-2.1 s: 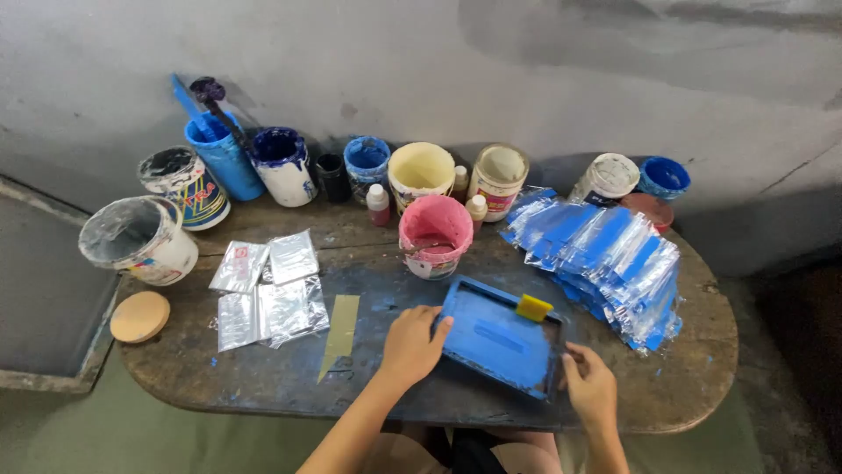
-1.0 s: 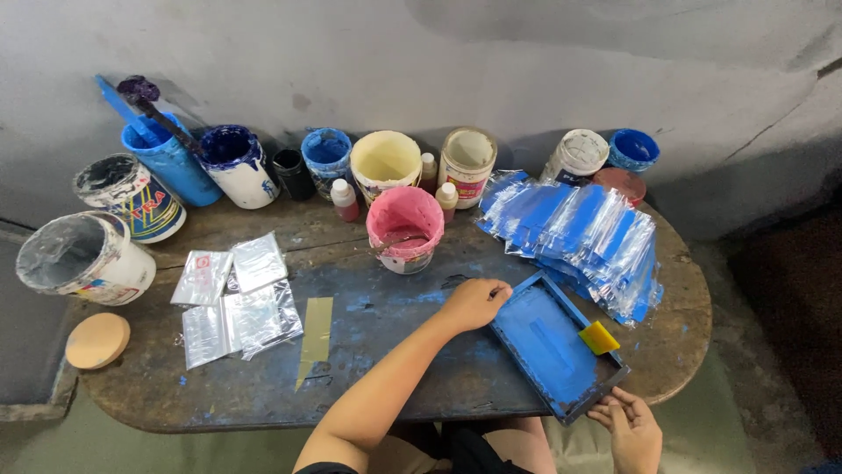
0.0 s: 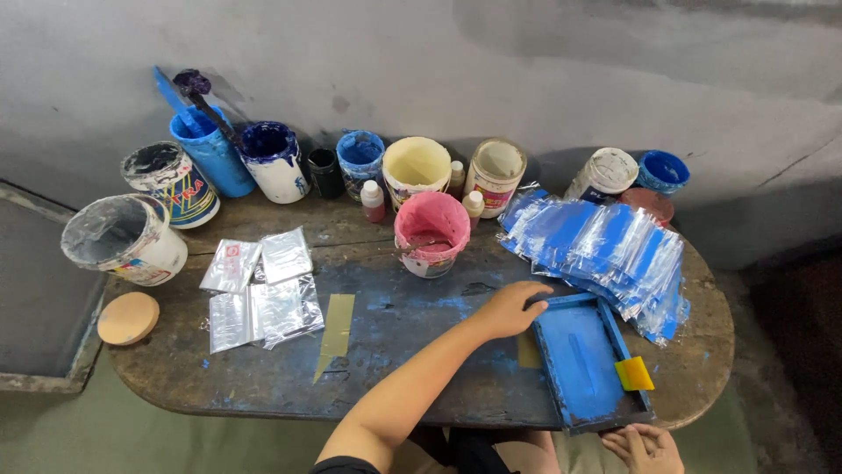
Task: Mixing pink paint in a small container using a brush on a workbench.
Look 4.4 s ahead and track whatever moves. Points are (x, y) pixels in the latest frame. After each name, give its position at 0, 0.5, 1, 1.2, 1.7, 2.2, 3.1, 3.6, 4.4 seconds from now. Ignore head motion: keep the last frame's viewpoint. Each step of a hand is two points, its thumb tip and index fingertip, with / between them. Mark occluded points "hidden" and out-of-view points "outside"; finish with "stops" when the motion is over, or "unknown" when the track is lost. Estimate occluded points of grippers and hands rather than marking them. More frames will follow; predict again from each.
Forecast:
blue screen-printing frame with yellow squeegee: (589, 361) (582, 360) (549, 338) (534, 342) (514, 330) (391, 339) (305, 299) stops
small pink paint bucket: (432, 234) (432, 234) (432, 231) (432, 239) (406, 264) (401, 257) (419, 284) (443, 284) (435, 288)
long wooden stirring stick: hidden hidden (409, 247) (406, 253) (351, 282) (312, 275) (372, 330) (415, 339) (499, 328)
left hand: (546, 303)/(552, 291) (417, 276)/(389, 257) (455, 262)/(388, 222) (454, 270)/(395, 225) (429, 298)/(373, 249) (421, 308)/(350, 239) (433, 321)/(378, 270) (434, 310)/(411, 266) (434, 324)/(406, 258)
right hand: (632, 424)/(631, 429) (641, 415)/(640, 413) (584, 396)/(589, 390) (573, 399)/(576, 389) (552, 376)/(558, 366) (432, 343)/(435, 334) (452, 366)/(461, 378) (411, 353)/(413, 324) (493, 337)/(485, 326)

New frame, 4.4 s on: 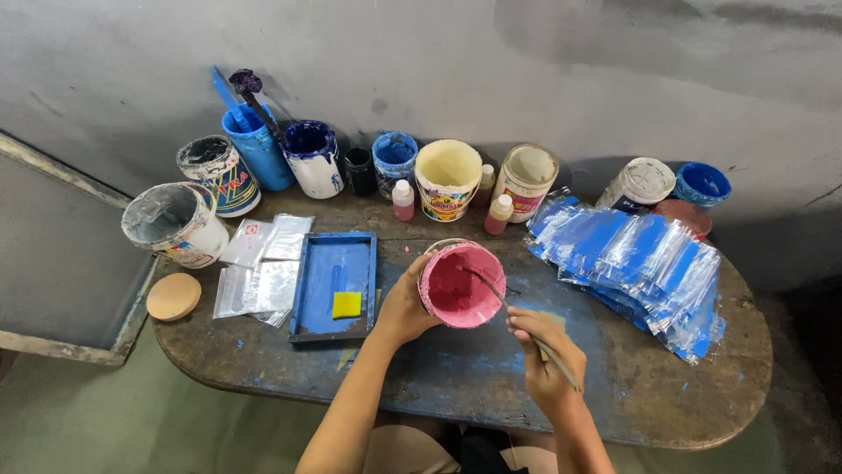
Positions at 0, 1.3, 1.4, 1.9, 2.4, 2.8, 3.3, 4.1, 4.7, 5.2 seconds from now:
small pink paint bucket: (462, 284) (465, 278) (465, 278) (470, 273) (469, 306) (473, 311) stops
long wooden stirring stick: (524, 325) (524, 270) (527, 270) (537, 294) (531, 340) (532, 342) (540, 342) (555, 318) (547, 334) (561, 321)
left hand: (458, 320)/(435, 253) (456, 327)/(398, 253) (462, 338)/(407, 267) (488, 320)/(444, 259) (462, 339)/(447, 274) (461, 340)/(451, 276) (461, 341)/(451, 275) (466, 338)/(460, 274) (464, 333)/(460, 276) (464, 327)/(461, 271)
right hand: (518, 333)/(510, 322) (503, 269)/(506, 271) (508, 267)/(511, 272) (512, 281)/(505, 281) (502, 326)/(499, 315) (505, 326)/(497, 323) (509, 336)/(501, 334) (520, 302)/(518, 306) (514, 329)/(512, 334) (535, 300)/(527, 304)

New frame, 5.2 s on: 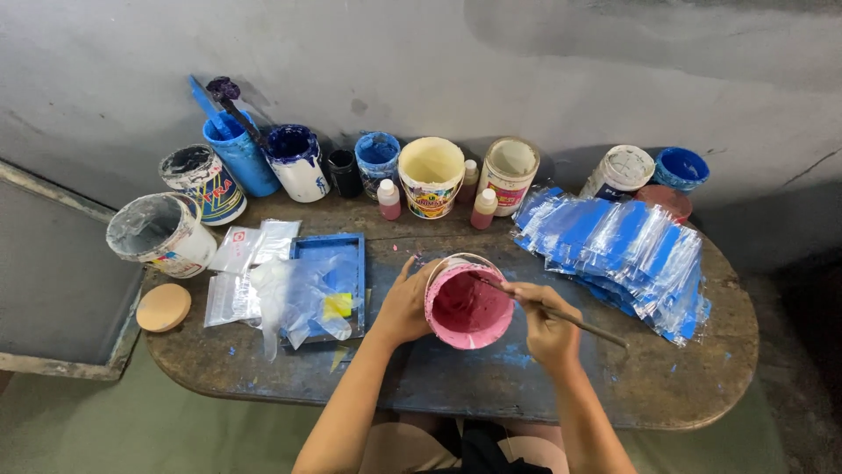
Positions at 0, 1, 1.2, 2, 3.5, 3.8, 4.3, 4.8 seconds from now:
long wooden stirring stick: (547, 309) (536, 313) (532, 317) (531, 316) (538, 313) (522, 323) (534, 312) (497, 340)
left hand: (454, 321)/(448, 266) (449, 307)/(437, 258) (447, 306)/(434, 258) (446, 303)/(431, 258) (450, 308)/(438, 258) stops
right hand: (520, 291)/(513, 295) (504, 296)/(500, 301) (508, 305)/(502, 309) (511, 301)/(502, 301) (518, 296)/(509, 296) (490, 305)/(483, 309) (512, 294)/(505, 295) (472, 321)/(462, 326)

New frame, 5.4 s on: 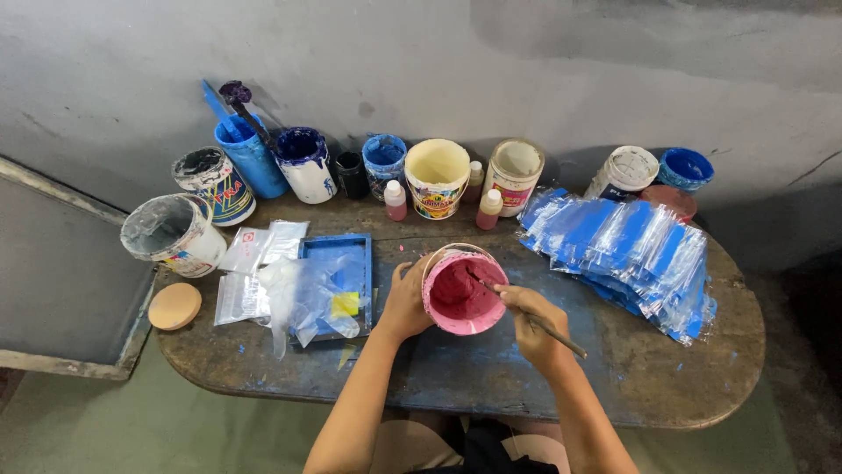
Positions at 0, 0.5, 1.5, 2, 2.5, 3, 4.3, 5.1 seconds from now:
small pink paint bucket: (464, 290) (462, 287) (465, 295) (466, 294) (462, 291) (465, 287) (453, 271) (470, 274)
long wooden stirring stick: (526, 312) (513, 327) (496, 327) (532, 312) (510, 324) (525, 316) (497, 279) (508, 288)
left hand: (452, 308)/(442, 259) (452, 306)/(441, 260) (453, 310)/(447, 264) (451, 305)/(444, 264) (447, 302)/(443, 264) (450, 298)/(442, 257) (454, 300)/(432, 238) (462, 299)/(453, 238)
right hand: (507, 298)/(498, 297) (491, 317)/(481, 322) (471, 315)/(467, 323) (507, 292)/(494, 292) (484, 314)/(477, 318) (495, 299)/(484, 300) (475, 269)/(470, 270) (470, 287)/(469, 289)

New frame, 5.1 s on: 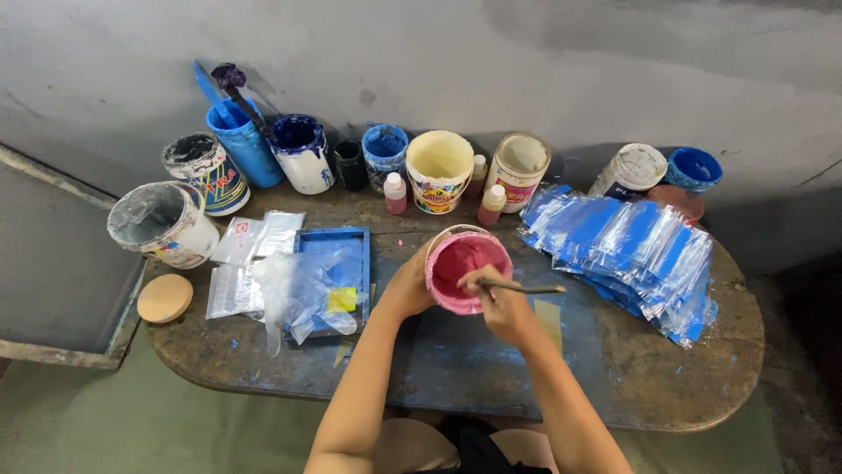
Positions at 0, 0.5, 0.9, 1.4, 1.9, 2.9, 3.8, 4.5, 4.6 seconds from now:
small pink paint bucket: (468, 270) (460, 268) (453, 260) (453, 258) (453, 262) (461, 279) (458, 276) stops
long wooden stirring stick: (507, 286) (509, 281) (494, 271) (500, 271) (491, 282) (510, 302) (501, 306) (502, 291) (506, 286)
left hand: (459, 295)/(452, 232) (450, 286)/(435, 235) (447, 278)/(430, 230) (449, 273)/(428, 223) (447, 275)/(428, 230) (450, 287)/(433, 248) (451, 284)/(429, 246) stops
right hand: (468, 284)/(467, 286) (466, 275)/(466, 279) (468, 256)/(468, 259) (484, 257)/(480, 262) (470, 273)/(469, 279) (494, 287)/(489, 295) (476, 297)/(473, 303) (470, 285)/(465, 294) (466, 274)/(458, 281)

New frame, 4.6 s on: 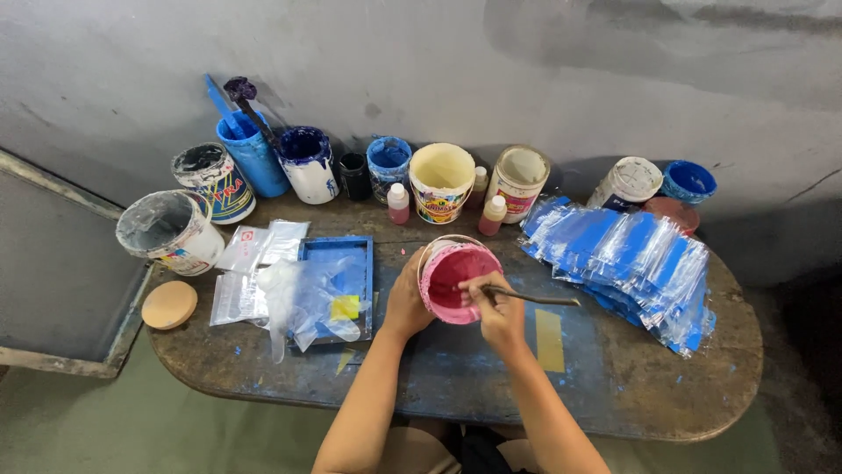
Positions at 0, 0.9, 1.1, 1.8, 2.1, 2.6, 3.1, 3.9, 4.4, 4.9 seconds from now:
long wooden stirring stick: (510, 294) (504, 310) (509, 301) (514, 296) (508, 294) (503, 300) (500, 302) (511, 293) (500, 304) (512, 293)
right hand: (470, 282)/(463, 288) (475, 299)/(471, 307) (472, 286)/(469, 293) (491, 286)/(490, 293) (464, 278)/(461, 284) (466, 279)/(463, 286) (472, 281)/(467, 287) (479, 283)/(473, 291) (459, 287)/(456, 294) (474, 277)/(472, 283)

